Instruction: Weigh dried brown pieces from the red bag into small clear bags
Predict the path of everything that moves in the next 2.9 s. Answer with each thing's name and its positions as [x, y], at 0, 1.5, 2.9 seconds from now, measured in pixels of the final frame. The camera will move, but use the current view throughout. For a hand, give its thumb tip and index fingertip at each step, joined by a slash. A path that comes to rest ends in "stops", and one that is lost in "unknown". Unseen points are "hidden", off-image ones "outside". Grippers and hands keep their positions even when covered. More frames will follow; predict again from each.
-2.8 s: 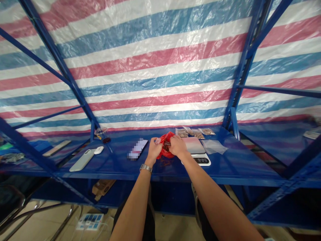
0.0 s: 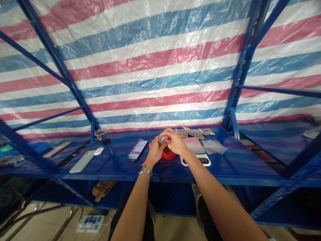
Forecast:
small clear zip bag: [162, 140] [156, 143] [156, 144]
left hand: [165, 144]/[164, 138] [159, 147]/[157, 142] [163, 146]/[161, 144]
right hand: [168, 141]/[159, 138] [172, 148]/[171, 146] [168, 146]/[167, 142]

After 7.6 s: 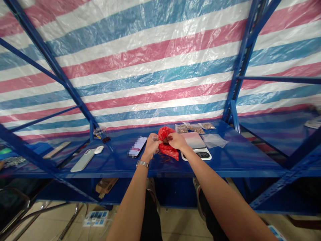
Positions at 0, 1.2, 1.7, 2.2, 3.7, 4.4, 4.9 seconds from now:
small clear zip bag: [155, 139] [157, 136] [155, 136] [153, 134] [178, 130] [192, 140] [192, 140]
right hand: [170, 142]/[167, 141] [163, 136]/[155, 134] [163, 135]/[159, 130] [157, 137]/[155, 134] [181, 123]/[179, 118] [199, 123]/[194, 122] [196, 124]/[191, 125]

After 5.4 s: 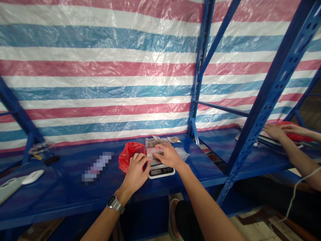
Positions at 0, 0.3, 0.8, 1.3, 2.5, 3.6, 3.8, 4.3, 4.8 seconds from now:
small clear zip bag: [156, 155] [156, 154] [137, 155] [135, 157] [134, 157] [139, 151] [136, 153] [148, 150] [158, 156]
left hand: [149, 161]/[152, 163] [139, 154]/[142, 155] [136, 159]/[135, 147] [133, 161]/[135, 153] [131, 159]/[134, 154] [135, 153]/[136, 151] [131, 152]/[133, 147] [136, 153]/[140, 150] [134, 154]/[139, 152]
right hand: [154, 154]/[154, 147] [155, 159]/[155, 149] [141, 156]/[136, 152] [141, 157]/[134, 154] [137, 157]/[132, 153] [138, 155]/[136, 145] [137, 153]/[135, 147] [153, 142]/[151, 144] [163, 142]/[161, 144]

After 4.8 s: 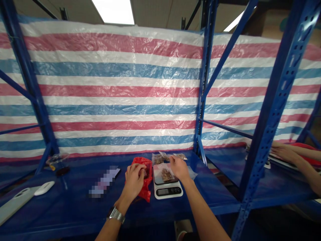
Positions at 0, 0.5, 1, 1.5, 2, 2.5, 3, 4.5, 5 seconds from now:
small clear zip bag: [165, 174] [165, 174] [165, 174] [165, 174] [163, 174] [157, 166] [142, 172] [163, 170] [165, 170]
left hand: [142, 169]/[146, 168] [145, 170]/[150, 170] [145, 173]/[150, 175] [143, 174]/[149, 176] [143, 173]/[149, 175] [140, 171]/[141, 161] [141, 176]/[142, 167] [130, 180]/[131, 174] [127, 189]/[124, 188]
right hand: [170, 158]/[168, 161] [175, 160]/[171, 161] [173, 161]/[169, 163] [170, 164]/[169, 164] [164, 168]/[168, 162] [157, 170]/[156, 163] [147, 173]/[141, 165] [173, 167]/[168, 154] [177, 160]/[174, 152]

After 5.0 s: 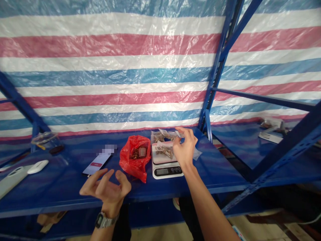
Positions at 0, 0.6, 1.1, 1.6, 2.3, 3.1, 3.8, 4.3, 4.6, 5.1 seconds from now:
small clear zip bag: [165, 150] [165, 150] [164, 148] [160, 141] [159, 145] [153, 143] [152, 146] stops
right hand: [179, 139]/[175, 130] [181, 141]/[175, 135] [165, 148]/[163, 142] [161, 143]/[162, 134] [164, 137]/[162, 139] [155, 136]/[157, 138] [155, 138]/[155, 141] [155, 138]/[154, 139] [156, 137]/[155, 139] [153, 136]/[153, 139]

